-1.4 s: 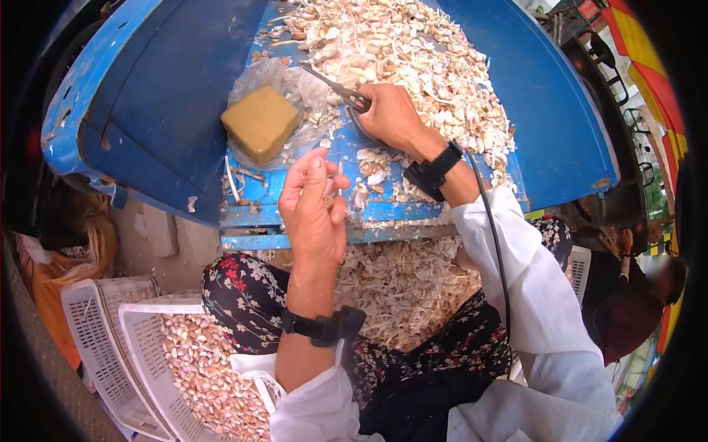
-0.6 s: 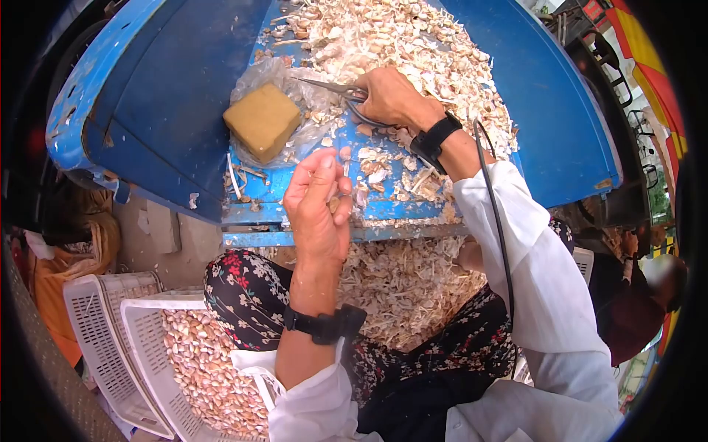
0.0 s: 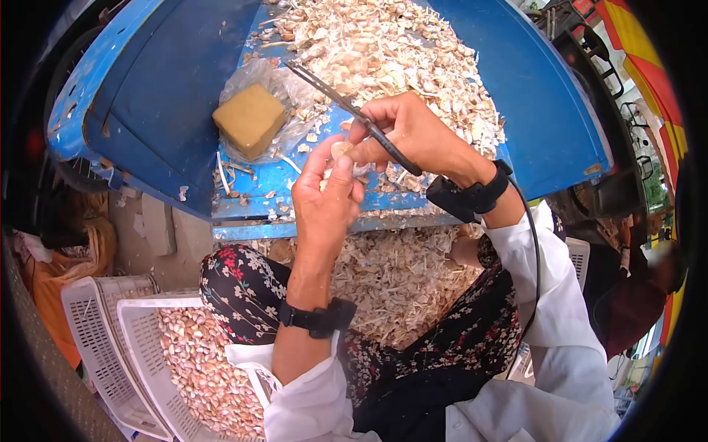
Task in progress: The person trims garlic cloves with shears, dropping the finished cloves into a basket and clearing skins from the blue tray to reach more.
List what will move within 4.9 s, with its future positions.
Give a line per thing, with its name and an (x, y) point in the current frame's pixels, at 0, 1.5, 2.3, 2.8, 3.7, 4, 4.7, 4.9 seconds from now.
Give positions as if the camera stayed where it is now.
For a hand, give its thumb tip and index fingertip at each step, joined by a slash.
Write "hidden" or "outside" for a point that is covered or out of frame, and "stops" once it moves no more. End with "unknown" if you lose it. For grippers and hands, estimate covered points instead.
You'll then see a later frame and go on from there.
black-handled metal shears: (358, 115) (348, 77) (339, 113) (439, 79) (576, 209) (606, 231) (428, 187) (404, 195)
handful of garlic cloves: (334, 166) (311, 183) (258, 213) hidden hidden hidden hidden hidden
left hand: (349, 158)/(347, 143) (280, 151)/(294, 143) (212, 174)/(238, 176) (155, 307)/(158, 304) (505, 339)/(505, 328) (342, 141)/(337, 127) (341, 161)/(336, 146) (337, 167)/(328, 150)
right hand: (355, 151)/(358, 148) (348, 90)/(354, 83) (365, 115)/(365, 108) (438, 117)/(439, 109) (571, 201)/(573, 197) (600, 226)/(600, 220) (425, 221)/(452, 199) (394, 227)/(428, 207)

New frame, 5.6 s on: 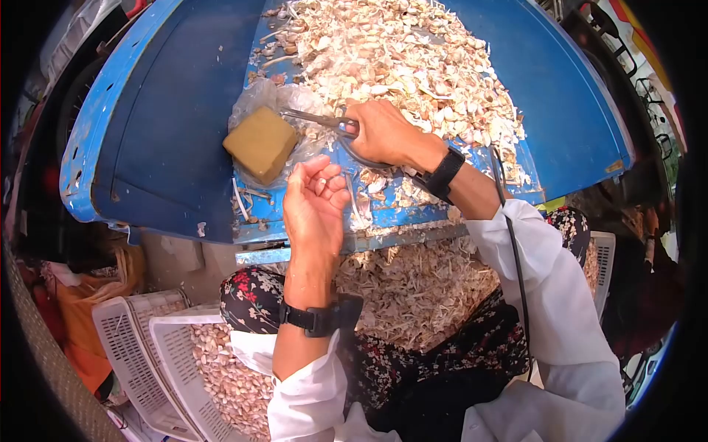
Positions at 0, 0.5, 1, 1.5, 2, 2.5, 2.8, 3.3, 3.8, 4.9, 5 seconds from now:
black-handled metal shears: (337, 124) (355, 197) (398, 131) (388, 131) (392, 121) (397, 113) (395, 124) (379, 143) (391, 180) (388, 101) (393, 96)
handful of garlic cloves: (317, 186) (300, 199) (321, 197) (340, 198) hidden hidden hidden (359, 163) (338, 171) hidden hidden
left hand: (297, 165)/(324, 160) (278, 163)/(298, 161) (309, 164)/(324, 162) (335, 168)/(349, 169) (346, 166)/(356, 166) (354, 163)/(362, 163) (353, 163)/(359, 162) (348, 156)/(354, 153) (330, 170)/(329, 156) (347, 160)/(355, 158) (335, 161)/(347, 159)
right hand: (353, 136)/(359, 131) (372, 201)/(374, 194) (414, 134)/(422, 132) (402, 139)/(408, 135) (409, 133)/(415, 126) (401, 135)/(410, 125) (404, 138)/(415, 129) (373, 174)/(401, 154) (390, 207)/(426, 188) (381, 123)/(390, 119) (401, 110)/(408, 101)

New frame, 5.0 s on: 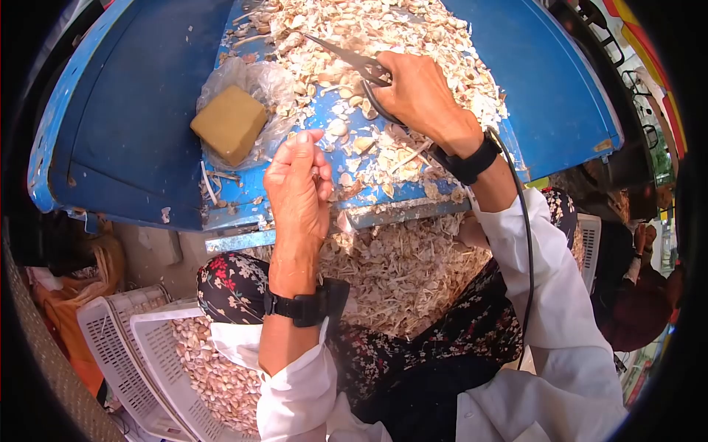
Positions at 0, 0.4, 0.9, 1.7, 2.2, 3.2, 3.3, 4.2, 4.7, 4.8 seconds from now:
black-handled metal shears: (368, 69) (345, 115) (335, 140) (375, 110) (332, 93) (387, 139) (384, 144) (334, 92) (331, 52) (327, 71)
handful of garlic cloves: hidden hidden hidden (285, 180) (276, 168) (307, 145) (304, 145) (296, 151) (311, 151) (304, 153)
left hand: (305, 135)/(318, 134) (312, 136)/(316, 133) (319, 136)/(327, 129) (257, 144)/(280, 127) (283, 133)/(299, 138) (314, 138)/(307, 117) (313, 139)/(306, 121) (282, 142)/(288, 118) (282, 126)/(304, 123) (276, 130)/(294, 127)
right hand: (376, 82)/(384, 73) (350, 128)/(363, 125) (346, 158)/(355, 145) (368, 149)/(393, 136) (330, 125)/(335, 118) (385, 172)/(426, 150) (383, 174)/(423, 153) (359, 93)/(360, 91) (335, 77)/(342, 69) (343, 81)/(347, 75)

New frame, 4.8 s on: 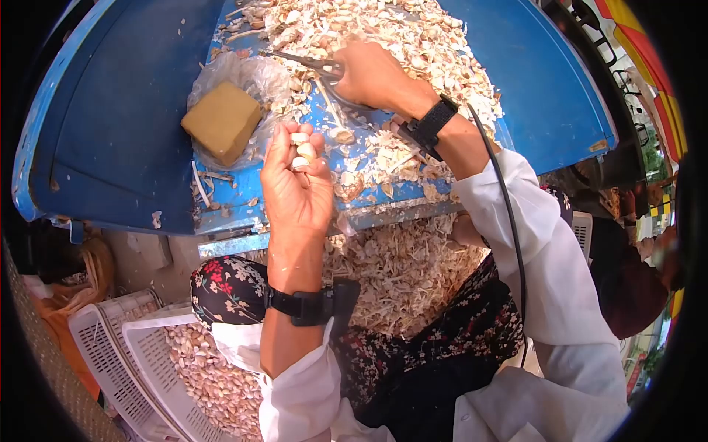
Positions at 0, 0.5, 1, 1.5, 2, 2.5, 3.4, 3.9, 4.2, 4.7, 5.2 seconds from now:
black-handled metal shears: (324, 67) (351, 98) (374, 139) (361, 151) (320, 126) (353, 219) (372, 204) (404, 244) (438, 148) (382, 106) (356, 122)
handful of garlic cloves: (302, 151) (335, 157) (308, 163) (302, 175) (167, 341) hidden hidden hidden hidden hidden hidden
handful of garlic cloves: hidden hidden hidden hidden hidden hidden (356, 222) (339, 238) (317, 232) (320, 211) (323, 190)
left hand: (273, 128)/(292, 125) (315, 122)/(341, 120) (303, 132)/(301, 115) (282, 141)/(283, 124) (144, 328)/(137, 311) (184, 316)/(180, 296) (346, 223)/(363, 217) (309, 218)/(329, 198) (280, 185)/(308, 215) (346, 135)/(352, 132) (354, 145)/(355, 132)
right hand: (341, 78)/(344, 72) (352, 138)/(356, 111) (373, 170)/(404, 143) (352, 175)/(378, 157) (343, 130)/(348, 122) (361, 225)/(350, 211) (365, 236)/(375, 217) (408, 276)/(409, 260) (430, 178)/(435, 169) (392, 119)/(399, 113) (368, 147)/(366, 123)

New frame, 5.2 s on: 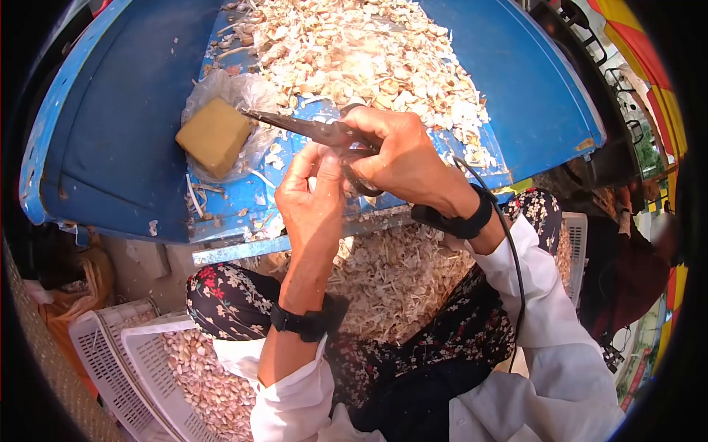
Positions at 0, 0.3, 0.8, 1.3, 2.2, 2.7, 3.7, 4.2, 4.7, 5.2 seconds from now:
black-handled metal shears: (334, 135) (393, 92) (371, 106) (369, 118) (362, 92) (347, 97) (315, 102) (393, 73) (367, 81) (373, 131)
handful of garlic cloves: (305, 199) (306, 187) (304, 178) (307, 181) (322, 187) (315, 177) (297, 171) (297, 181) (295, 180) (292, 186)
left hand: (333, 156)/(336, 144) (289, 147)/(299, 144) (320, 144)/(329, 146) (328, 147)/(326, 136) (313, 152)/(320, 141) (337, 148)/(340, 151) (324, 139)/(323, 140) (282, 151)/(290, 144) (312, 147)/(320, 150) (314, 155)/(313, 142)
right hand: (345, 158)/(343, 135) (397, 112)/(404, 107) (381, 125)/(386, 116) (361, 154)/(381, 132) (370, 105)/(371, 99) (338, 139)/(346, 128) (305, 133)/(320, 123) (383, 106)/(392, 100) (379, 91)/(381, 87) (365, 174)/(400, 145)

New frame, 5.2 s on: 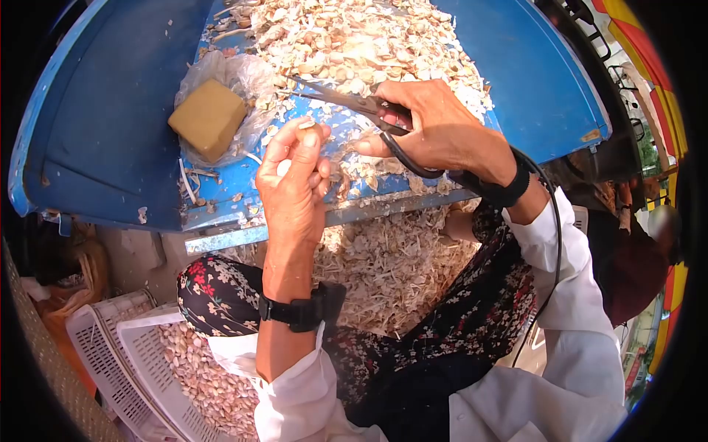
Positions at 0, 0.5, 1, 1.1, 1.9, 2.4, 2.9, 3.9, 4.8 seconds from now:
black-handled metal shears: (372, 108) (390, 127) (370, 67) (351, 65) (334, 81) (396, 77) (435, 82) (424, 149) (407, 86)
handful of garlic cloves: (287, 166) (292, 163) (321, 151) (326, 150) (331, 154) (165, 347) hidden hidden hidden
garlic clove: hidden hidden hidden hidden hidden hidden hidden (384, 133) (364, 134)
left hand: (309, 132)/(309, 120) (323, 136)/(320, 125) (293, 120)/(316, 110) (294, 114)/(328, 107) (312, 119)/(324, 108) (149, 347)/(144, 331) (167, 367)/(162, 349) (391, 134)/(394, 128) (366, 122)/(363, 114)
right hand: (363, 152)/(400, 123) (379, 155)/(414, 147) (367, 96)/(371, 89) (350, 105)/(359, 95) (350, 112)/(359, 95) (413, 86)/(414, 80) (436, 104)/(431, 89) (426, 169)/(449, 152) (406, 100)/(424, 100)

